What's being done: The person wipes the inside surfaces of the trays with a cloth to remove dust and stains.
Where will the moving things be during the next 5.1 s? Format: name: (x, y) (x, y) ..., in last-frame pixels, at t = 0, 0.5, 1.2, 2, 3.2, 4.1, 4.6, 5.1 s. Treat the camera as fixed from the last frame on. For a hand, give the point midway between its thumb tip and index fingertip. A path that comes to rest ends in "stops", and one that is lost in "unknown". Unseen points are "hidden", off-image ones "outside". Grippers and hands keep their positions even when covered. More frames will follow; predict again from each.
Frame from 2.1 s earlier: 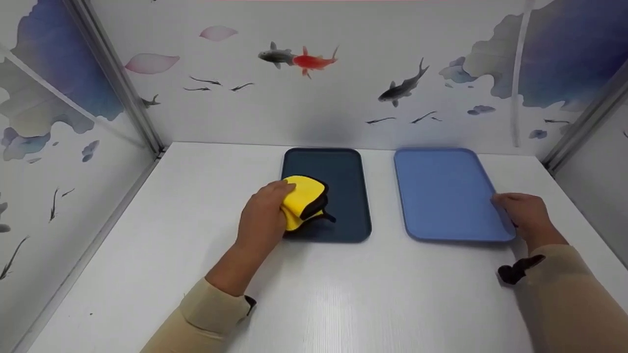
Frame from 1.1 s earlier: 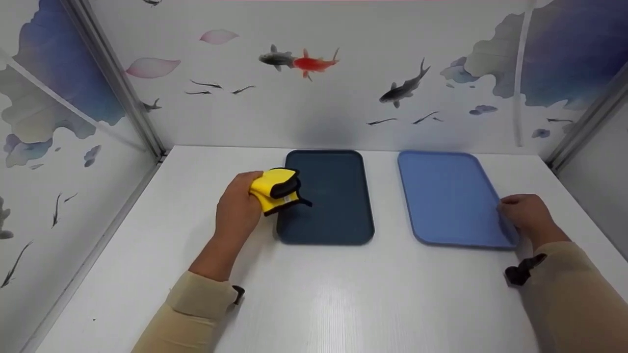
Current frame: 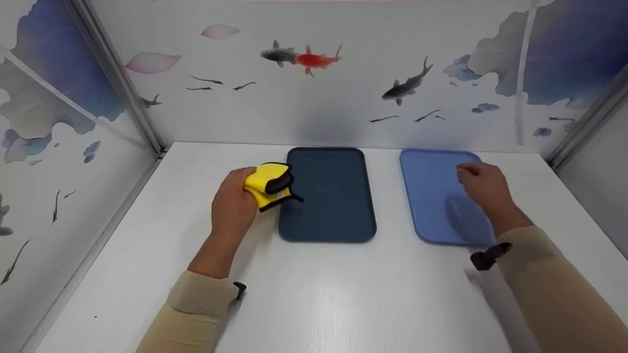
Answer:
dark teal tray: (327, 193) (327, 193) (327, 193) (327, 193) (334, 197) stops
right hand: (460, 169) (411, 172) (380, 184) (371, 195) (382, 199) stops

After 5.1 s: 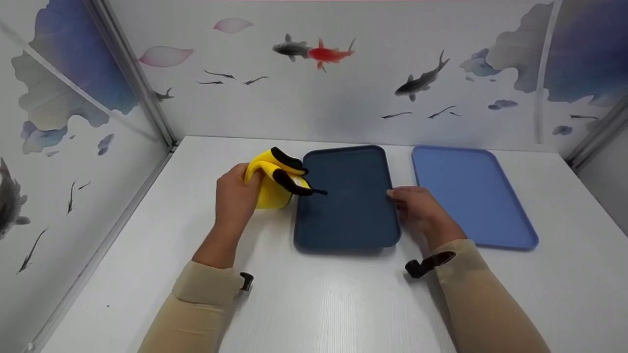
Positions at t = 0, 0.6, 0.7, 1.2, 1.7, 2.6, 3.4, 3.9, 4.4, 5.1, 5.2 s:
yellow cloth with black trim: (276, 177) (292, 168) (300, 169) (313, 187) (316, 192) (343, 206) (357, 208) (338, 202) (327, 185) (330, 178) (335, 178)
dark teal tray: (346, 197) (344, 197) (343, 197) (352, 185) (352, 186) (348, 185) (351, 182) (356, 181) (358, 181) (352, 182) (352, 182)
left hand: (266, 170) (288, 163) (296, 168) (323, 199) (334, 214) (372, 221) (376, 234) (351, 226) (338, 206) (353, 193) (358, 192)
right hand: (390, 194) (388, 194) (388, 193) (396, 186) stops

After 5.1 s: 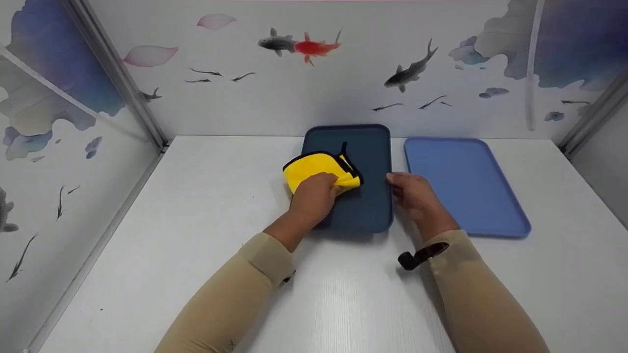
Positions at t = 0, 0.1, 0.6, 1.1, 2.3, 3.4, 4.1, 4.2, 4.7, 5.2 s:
yellow cloth with black trim: (321, 173) (326, 173) (348, 173) (360, 176) (321, 145) (320, 142) (350, 142) (349, 142) (341, 143) (315, 140)
dark teal tray: (344, 176) (344, 177) (343, 176) (346, 173) (341, 177) (334, 182) stops
left hand: (345, 187) (350, 186) (371, 188) (383, 191) (333, 162) (338, 148) (366, 156) (366, 159) (353, 161) (324, 157)
right hand: (391, 176) (391, 176) (392, 176) (395, 175) (386, 175) (378, 178) stops

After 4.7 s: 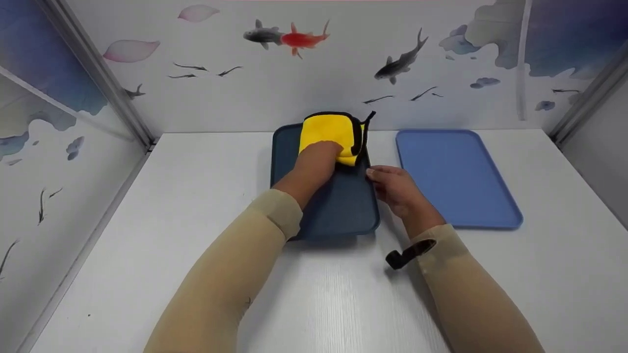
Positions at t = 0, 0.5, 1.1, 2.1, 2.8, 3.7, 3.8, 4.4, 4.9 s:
yellow cloth with black trim: (332, 137) (305, 136) (301, 139) (339, 143) (344, 149) (311, 144) (311, 143) (320, 149) (342, 161)
dark teal tray: (324, 176) (325, 176) (326, 177) (328, 172) (331, 167) stops
left hand: (344, 156) (314, 152) (311, 155) (347, 161) (355, 167) (319, 161) (319, 161) (331, 167) (353, 178)
right hand: (370, 172) (372, 171) (370, 172) (375, 169) (379, 166) (377, 166) (378, 166) (381, 165) (383, 164)

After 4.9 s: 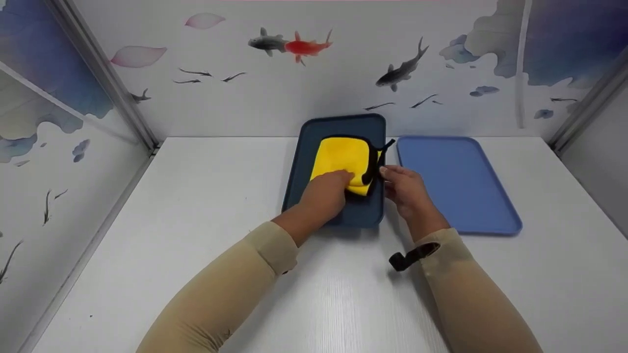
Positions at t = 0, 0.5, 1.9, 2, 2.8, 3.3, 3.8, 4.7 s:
yellow cloth with black trim: (343, 166) (353, 171) (319, 162) (323, 166) (357, 184) (341, 186) (314, 182) (294, 179)
dark teal tray: (337, 170) (340, 167) (346, 164) (348, 164) (353, 159) stops
left hand: (354, 183) (363, 190) (329, 181) (333, 184) (363, 207) (345, 211) (318, 209) (295, 206)
right hand: (384, 170) (387, 168) (390, 166) (392, 166) (400, 164) stops

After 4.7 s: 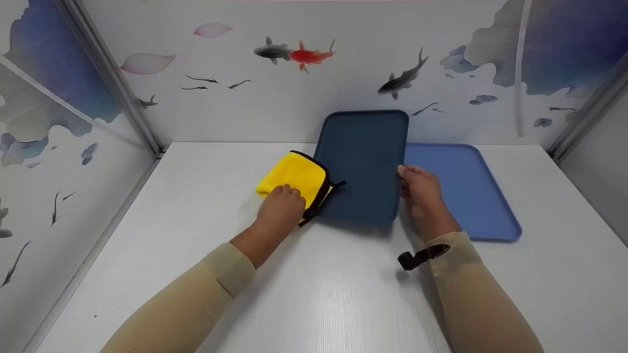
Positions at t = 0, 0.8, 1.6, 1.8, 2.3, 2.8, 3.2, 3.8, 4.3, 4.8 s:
yellow cloth with black trim: (296, 183) (291, 180) (295, 183) (296, 185) (297, 187) (296, 188) (286, 184) (267, 168) (262, 186) hidden
dark teal tray: (357, 167) (354, 181) (352, 185) stops
left hand: (297, 210) (282, 177) (284, 179) (284, 180) (287, 183) (285, 183) (277, 179) (260, 166) (272, 198) unknown
right hand: (402, 169) (400, 178) (399, 181) (400, 182) (397, 186) (396, 189) (400, 183) stops

